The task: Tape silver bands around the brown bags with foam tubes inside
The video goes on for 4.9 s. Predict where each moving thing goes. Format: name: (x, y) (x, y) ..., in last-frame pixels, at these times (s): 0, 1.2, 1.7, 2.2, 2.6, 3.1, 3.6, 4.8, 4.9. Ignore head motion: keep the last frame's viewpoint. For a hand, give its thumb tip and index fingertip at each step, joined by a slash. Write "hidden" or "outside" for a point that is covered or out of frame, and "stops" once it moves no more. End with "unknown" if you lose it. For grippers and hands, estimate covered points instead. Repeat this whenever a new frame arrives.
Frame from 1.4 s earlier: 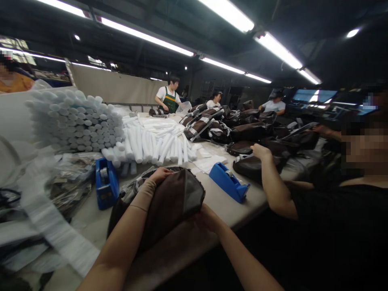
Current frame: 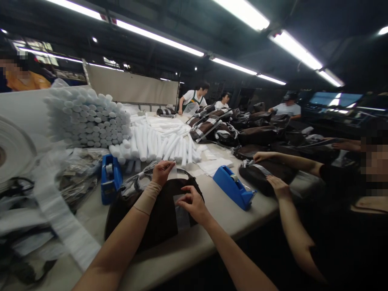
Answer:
brown bag: (156, 210) (156, 210) (156, 210) (156, 210) (156, 210) (156, 210) (156, 210) (155, 199) (156, 199)
left hand: (174, 163)/(175, 165) (179, 203)/(182, 202) (179, 208)/(184, 204) (182, 212)/(185, 203) (180, 212)/(185, 203) (180, 213)/(185, 204) (181, 212)/(185, 204) (179, 213)/(184, 202) (180, 218)/(185, 201)
right hand: (177, 201)/(181, 191) (181, 199)/(183, 194) (182, 184)/(180, 184) (182, 179)/(181, 179) (185, 183)/(181, 183) (184, 187)/(182, 187) (183, 177)/(181, 175) (192, 204)/(185, 197) (194, 205)/(185, 197)

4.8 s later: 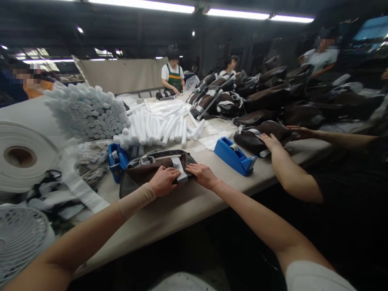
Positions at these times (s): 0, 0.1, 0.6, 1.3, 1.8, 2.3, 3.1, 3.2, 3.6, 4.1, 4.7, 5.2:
brown bag: (156, 174) (157, 174) (156, 174) (158, 176) (160, 172) (162, 178) (157, 178) (157, 178) (153, 179) (147, 180) stops
left hand: (179, 183)/(183, 174) (181, 187)/(183, 173) (180, 177)/(182, 171) (151, 191)/(156, 172) (140, 192)/(148, 175) (160, 196)/(156, 172) (178, 179)/(184, 172) (177, 179)/(184, 174) (177, 179)/(182, 175) (176, 180)/(179, 177) (176, 178)/(180, 172) unknown
right hand: (192, 175)/(185, 170) (194, 176)/(185, 170) (186, 168)/(182, 163) (178, 175)/(174, 173) (179, 175)/(174, 172) (184, 181)/(177, 177) (184, 181)/(177, 176) (184, 182)/(178, 174) (188, 172)/(185, 169) (169, 167)/(168, 163) (111, 160)/(114, 160) (113, 168)/(115, 170)

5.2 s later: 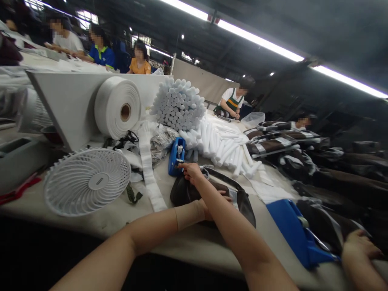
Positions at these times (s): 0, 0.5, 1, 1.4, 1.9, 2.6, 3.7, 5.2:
piece of clear tape: (179, 164) (215, 176) (241, 209) (238, 210) (234, 213) (232, 211) hidden hidden
right hand: (179, 163)/(180, 166) (218, 179)/(217, 180) (242, 212)/(240, 209) (238, 209)/(241, 212) (232, 211)/(237, 214) (230, 205)/(232, 211) unknown

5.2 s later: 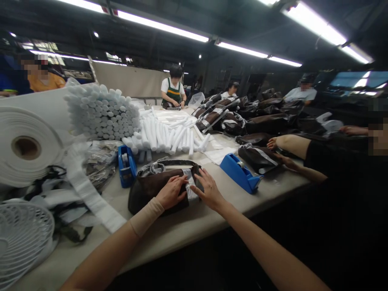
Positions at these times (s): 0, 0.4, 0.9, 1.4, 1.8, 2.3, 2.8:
left hand: (185, 192)/(189, 176) (183, 197)/(185, 180) (156, 218)/(154, 197) (152, 218)/(153, 198) (150, 219)/(146, 201) (98, 228)/(98, 222) (91, 247)/(89, 239)
right hand: (190, 188)/(193, 177) (199, 188)/(199, 177) (206, 186)/(206, 178) (186, 194)/(188, 179) (201, 183)/(200, 173) (122, 233)/(111, 232) (116, 225)/(112, 229)

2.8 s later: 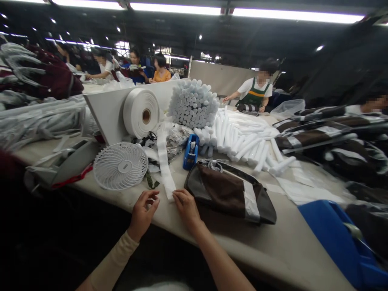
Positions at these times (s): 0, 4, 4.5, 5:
brown bag: (229, 192) (251, 235) (246, 207) (236, 215)
left hand: (159, 199)/(158, 193) (234, 186)/(234, 186) (225, 171)/(227, 168) (223, 184)/(219, 185)

